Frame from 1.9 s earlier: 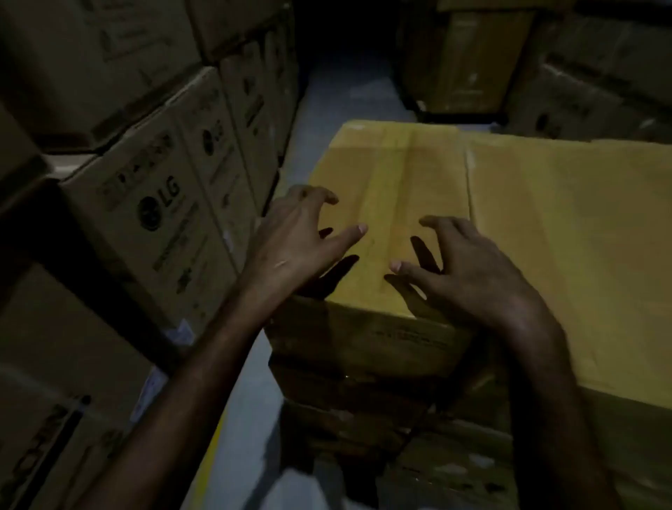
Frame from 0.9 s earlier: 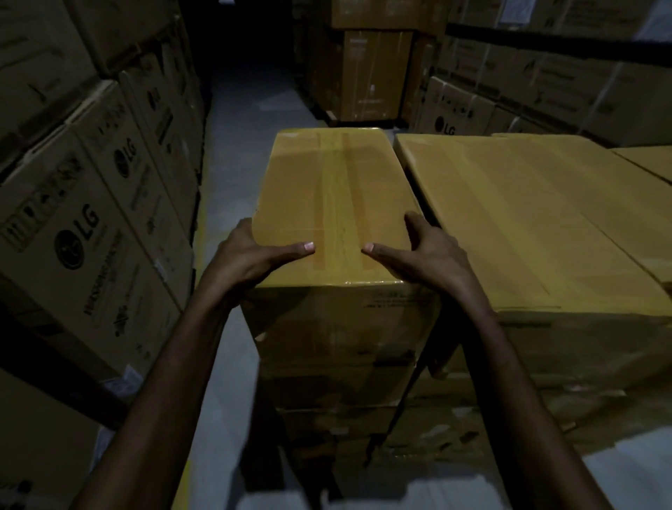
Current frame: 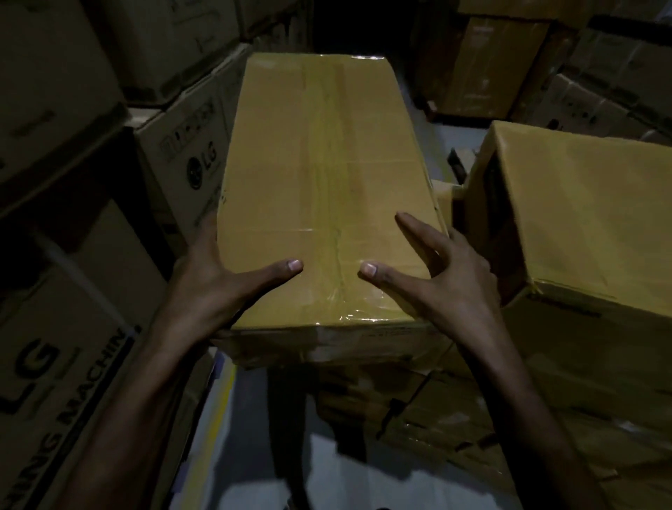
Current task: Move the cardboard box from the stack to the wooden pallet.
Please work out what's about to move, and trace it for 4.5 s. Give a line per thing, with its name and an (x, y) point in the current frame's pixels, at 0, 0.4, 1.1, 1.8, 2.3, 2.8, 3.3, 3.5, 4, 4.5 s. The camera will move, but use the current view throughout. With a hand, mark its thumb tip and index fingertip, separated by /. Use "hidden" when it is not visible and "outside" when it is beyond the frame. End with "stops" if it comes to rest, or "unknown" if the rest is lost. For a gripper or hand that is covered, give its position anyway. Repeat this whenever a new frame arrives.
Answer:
long taped cardboard box: (328, 195) (306, 284) hidden hidden hidden hidden outside outside outside outside
left hand: (302, 263)/(241, 201) (300, 393)/(174, 327) unknown
right hand: (364, 265)/(401, 207) (390, 370)/(381, 263) unknown

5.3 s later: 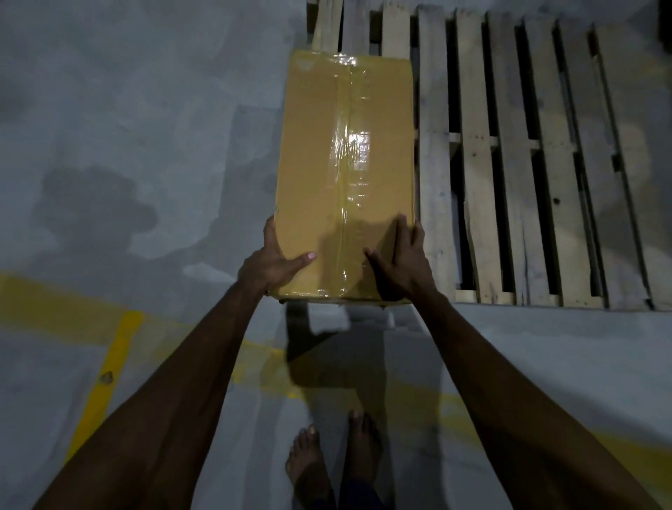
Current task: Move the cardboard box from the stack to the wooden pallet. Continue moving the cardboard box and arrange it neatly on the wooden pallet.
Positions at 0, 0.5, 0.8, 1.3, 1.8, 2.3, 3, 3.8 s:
long taped cardboard box: (345, 177) (352, 181) (353, 180) (347, 184) (354, 159) (400, 155) stops
left hand: (320, 254)/(275, 217) (325, 251)/(281, 212) (326, 250)/(283, 211) (326, 257)/(276, 219) (326, 213)/(301, 152) unknown
right hand: (363, 248)/(402, 214) (366, 254)/(408, 218) (369, 250)/(410, 213) (365, 254)/(406, 214) (314, 209)/(372, 157) unknown

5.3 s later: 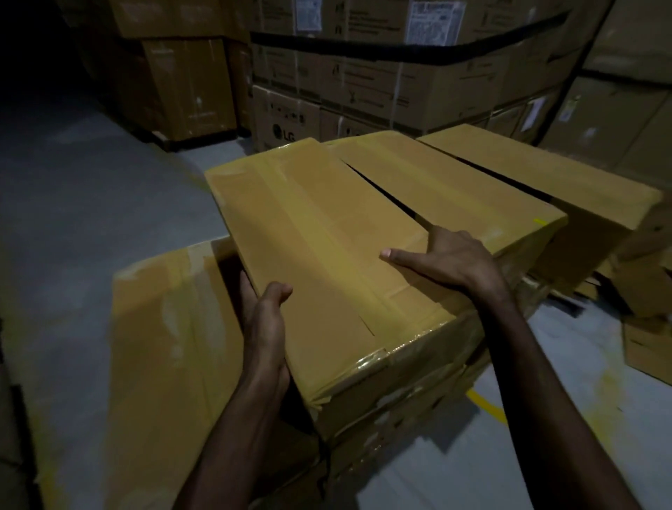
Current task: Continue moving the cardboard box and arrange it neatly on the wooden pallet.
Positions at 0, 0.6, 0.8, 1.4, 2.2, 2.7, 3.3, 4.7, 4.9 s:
long taped cardboard box: (336, 263) (432, 320) outside hidden outside outside outside hidden hidden
left hand: (287, 283)/(261, 258) (395, 443)/(261, 334) outside unknown
right hand: (382, 246)/(425, 243) (538, 376)/(571, 350) outside unknown

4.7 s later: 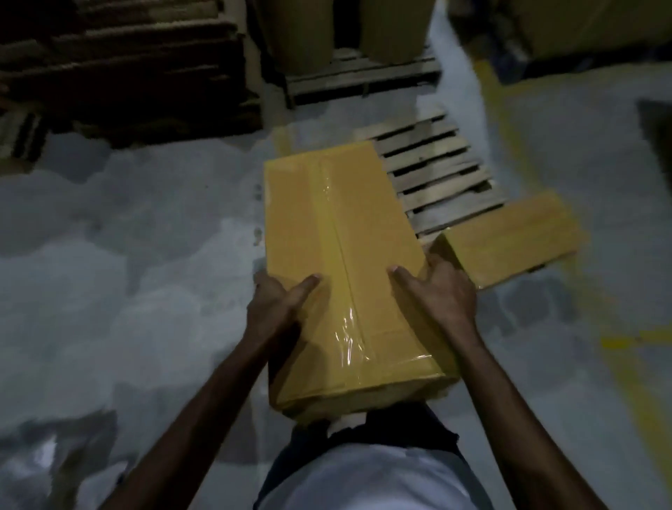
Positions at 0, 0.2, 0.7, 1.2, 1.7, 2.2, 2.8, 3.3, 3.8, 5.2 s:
long taped cardboard box: (344, 276) (355, 274) (361, 264) (352, 281) (368, 296) (386, 294) (393, 292) (395, 291) (397, 291) (401, 282)
left hand: (319, 274)/(276, 273) (325, 260)/(289, 255) (340, 245)/(311, 225) (328, 277)/(327, 248) (342, 294)/(351, 265) (364, 292)/(372, 260) (370, 290)/(381, 258) (370, 289)/(381, 259) (372, 285)/(386, 255) (346, 292)/(363, 287)
right hand: (392, 263)/(417, 265) (396, 276)/(423, 285) (388, 272)/(412, 294) (357, 296)/(370, 318) (361, 308)/(376, 333) (381, 307)/(397, 328) (390, 304)/(406, 324) (390, 305)/(406, 323) (391, 306)/(407, 322) (366, 297)/(374, 309)

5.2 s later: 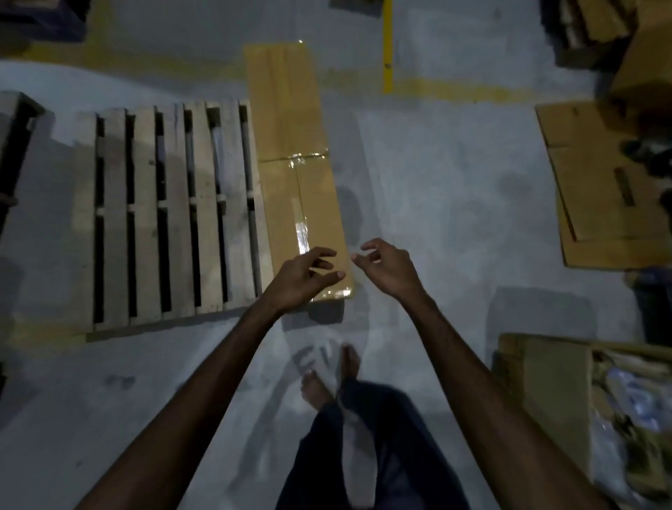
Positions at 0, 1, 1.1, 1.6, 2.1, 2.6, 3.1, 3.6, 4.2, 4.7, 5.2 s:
left hand: (343, 275)/(336, 256) (596, 146)/(542, 146) (591, 105)/(540, 111) outside outside outside outside outside outside outside outside
right hand: (350, 255)/(360, 251) (550, 150)/(544, 140) (550, 113)/(543, 106) outside outside outside outside outside outside outside outside

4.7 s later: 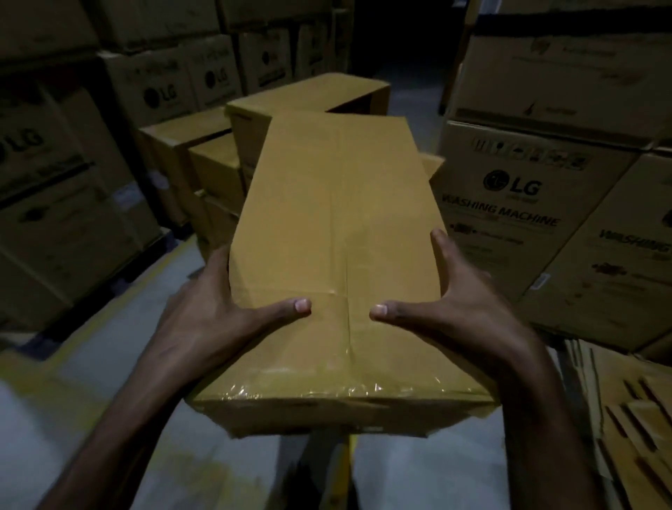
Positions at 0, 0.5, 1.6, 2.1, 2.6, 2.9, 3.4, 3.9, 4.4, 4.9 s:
long taped cardboard box: (339, 263) (225, 303) outside outside outside outside outside outside outside outside
left hand: (309, 302)/(248, 234) (151, 382)/(79, 325) outside outside outside outside outside outside outside outside
right hand: (376, 315)/(434, 220) (228, 374)/(279, 252) outside outside outside outside outside outside outside outside

